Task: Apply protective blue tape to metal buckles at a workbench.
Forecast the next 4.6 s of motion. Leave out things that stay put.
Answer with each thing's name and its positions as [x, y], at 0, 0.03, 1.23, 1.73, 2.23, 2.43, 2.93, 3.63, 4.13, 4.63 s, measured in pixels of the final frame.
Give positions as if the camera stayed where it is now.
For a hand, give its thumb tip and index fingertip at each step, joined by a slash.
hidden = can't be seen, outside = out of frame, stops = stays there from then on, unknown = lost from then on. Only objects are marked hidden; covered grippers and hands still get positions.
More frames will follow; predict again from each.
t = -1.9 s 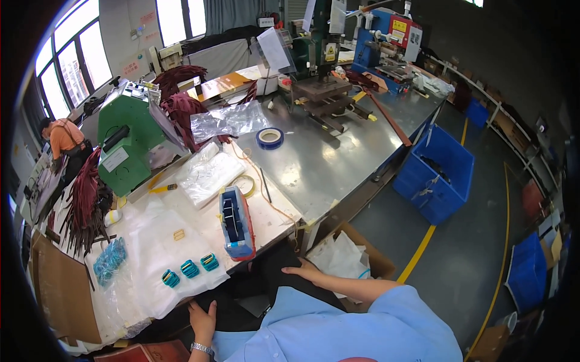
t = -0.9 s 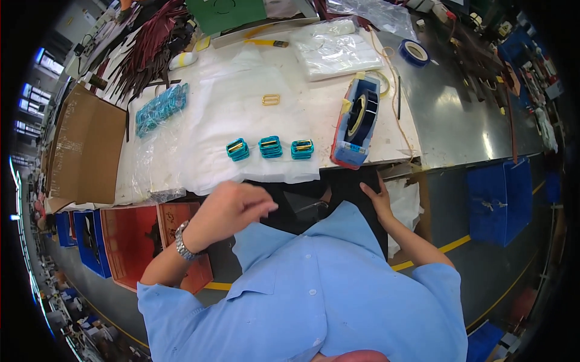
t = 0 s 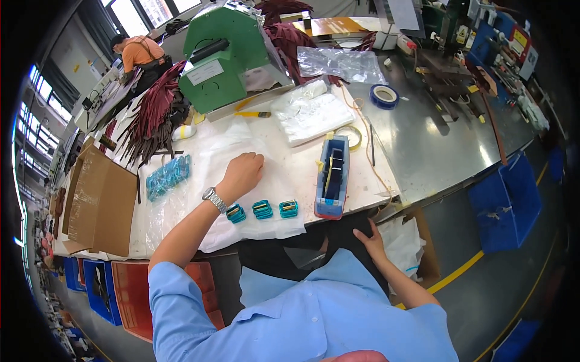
gold metal buckle: hidden hidden [330, 184] [346, 163] [336, 156] [318, 199] [320, 235] stops
strip of blue protective tape: hidden hidden [330, 200] [331, 198] [328, 199] [333, 214] [326, 225] [326, 221] stops
left hand: [259, 168]/[257, 166] [257, 167]/[255, 166] [321, 181]/[324, 182] [343, 162]/[343, 161] [328, 154]/[331, 153] [310, 194]/[313, 195] [317, 231]/[316, 234] [321, 231]/[318, 234] [321, 232]/[324, 230] [318, 227]/[324, 233]
right hand: [355, 231]/[366, 218] [355, 231]/[366, 218] [344, 198]/[344, 196] [329, 197]/[339, 197] [329, 196]/[332, 196] [332, 227]/[332, 227] [327, 243]/[323, 240] [319, 245]/[319, 240] [321, 245]/[321, 240] [320, 256]/[323, 240]

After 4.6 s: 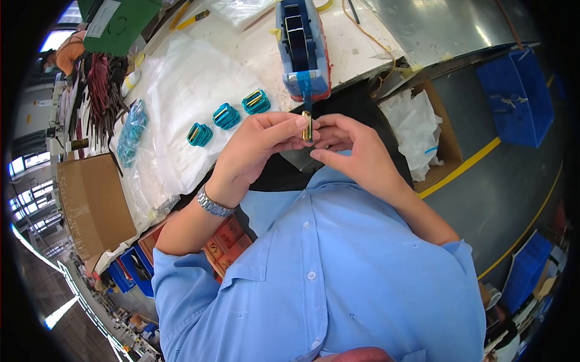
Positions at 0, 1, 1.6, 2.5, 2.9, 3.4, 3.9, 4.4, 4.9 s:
gold metal buckle: [307, 128] [308, 112] [311, 124] [298, 105] [301, 102] [309, 134] [298, 161] [243, 170] [199, 122]
strip of blue protective tape: [307, 103] [307, 95] [309, 102] [301, 92] [303, 94] [307, 135] [297, 162] [243, 174] [198, 122]
left hand: [300, 118]/[312, 124] [300, 130]/[300, 121] [305, 137]/[304, 132] [295, 94]/[290, 108] [293, 122]/[297, 98] [302, 146]/[305, 123] [294, 174]/[291, 150] [243, 180]/[230, 162] [200, 131]/[193, 125]
right hand: [313, 156]/[313, 134] [299, 126]/[296, 111] [308, 137]/[299, 137] [296, 123]/[292, 89] [298, 112]/[291, 97] [318, 127]/[308, 136] [300, 152]/[293, 153] [238, 161]/[232, 147] [217, 126]/[191, 107]

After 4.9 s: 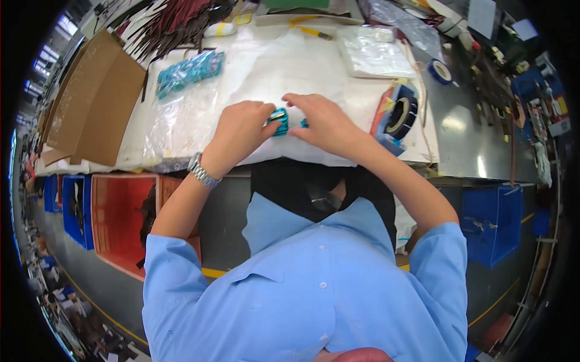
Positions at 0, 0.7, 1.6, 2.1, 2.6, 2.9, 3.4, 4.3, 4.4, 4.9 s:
stack of blue-taped buckles: [279, 125] [265, 129] [264, 128] [284, 126] [269, 117] [222, 106] [167, 185] [153, 163] [150, 158] [146, 159]
left hand: [273, 124]/[268, 114] [261, 127]/[263, 120] [266, 137]/[262, 126] [281, 136]/[275, 121] [270, 122]/[270, 119] [217, 107]/[231, 100] [167, 188]/[172, 177] [162, 162]/[155, 154] [157, 158]/[151, 151] [146, 160]/[148, 150]
right hand: [290, 131]/[283, 100] [267, 138]/[270, 127] [263, 136]/[264, 122] [286, 137]/[282, 118] [283, 130]/[281, 119] [277, 137]/[274, 126] [192, 159]/[176, 113] [184, 161]/[168, 122] [180, 158]/[166, 119] [165, 144]/[148, 117]

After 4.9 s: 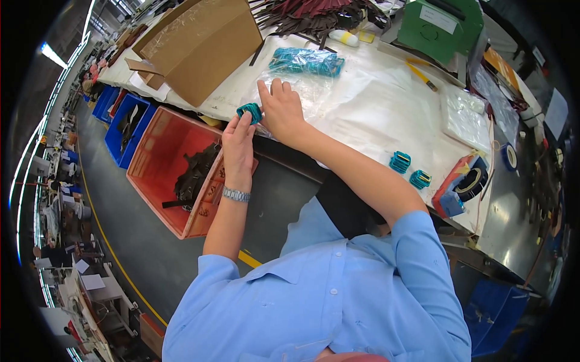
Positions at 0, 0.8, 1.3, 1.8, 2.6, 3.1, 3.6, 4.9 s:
stack of blue-taped buckles: [249, 113] [273, 82] [284, 70] [280, 71] stops
stack of blue-taped buckles: [400, 162] [400, 162] [400, 162] [400, 162] [400, 162] [398, 164] [398, 165] [391, 173]
stack of blue-taped buckles: [420, 179] [420, 179] [420, 179] [420, 179] [410, 177] [406, 177] [410, 175] [425, 156]
left hand: [246, 114]/[251, 106] [287, 95]/[282, 86] [281, 84]/[282, 74] [280, 81]/[271, 68] [399, 149]/[398, 142] [400, 163]/[394, 157] [398, 161]/[397, 157] [383, 181]/[397, 168]
right hand: [268, 110]/[265, 79] [270, 91]/[272, 93] [268, 115]/[268, 114] [291, 141]/[288, 134] [413, 184]/[416, 173] [410, 182]/[411, 174] [414, 185]/[415, 173] [418, 153]/[417, 150]

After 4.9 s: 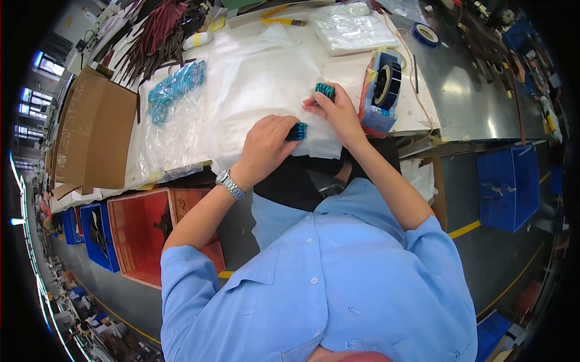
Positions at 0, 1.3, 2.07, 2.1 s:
stack of blue-taped buckles: [296, 131] [284, 105] [262, 125] [259, 125]
stack of blue-taped buckles: [324, 91] [309, 105] [277, 119] [275, 119]
left hand: [297, 142]/[300, 123] [284, 107]/[295, 98] [254, 122]/[279, 110] [253, 123]/[278, 111]
right hand: [316, 93]/[315, 90] [310, 104]/[291, 95] [278, 99]/[261, 108] [275, 99]/[258, 108]

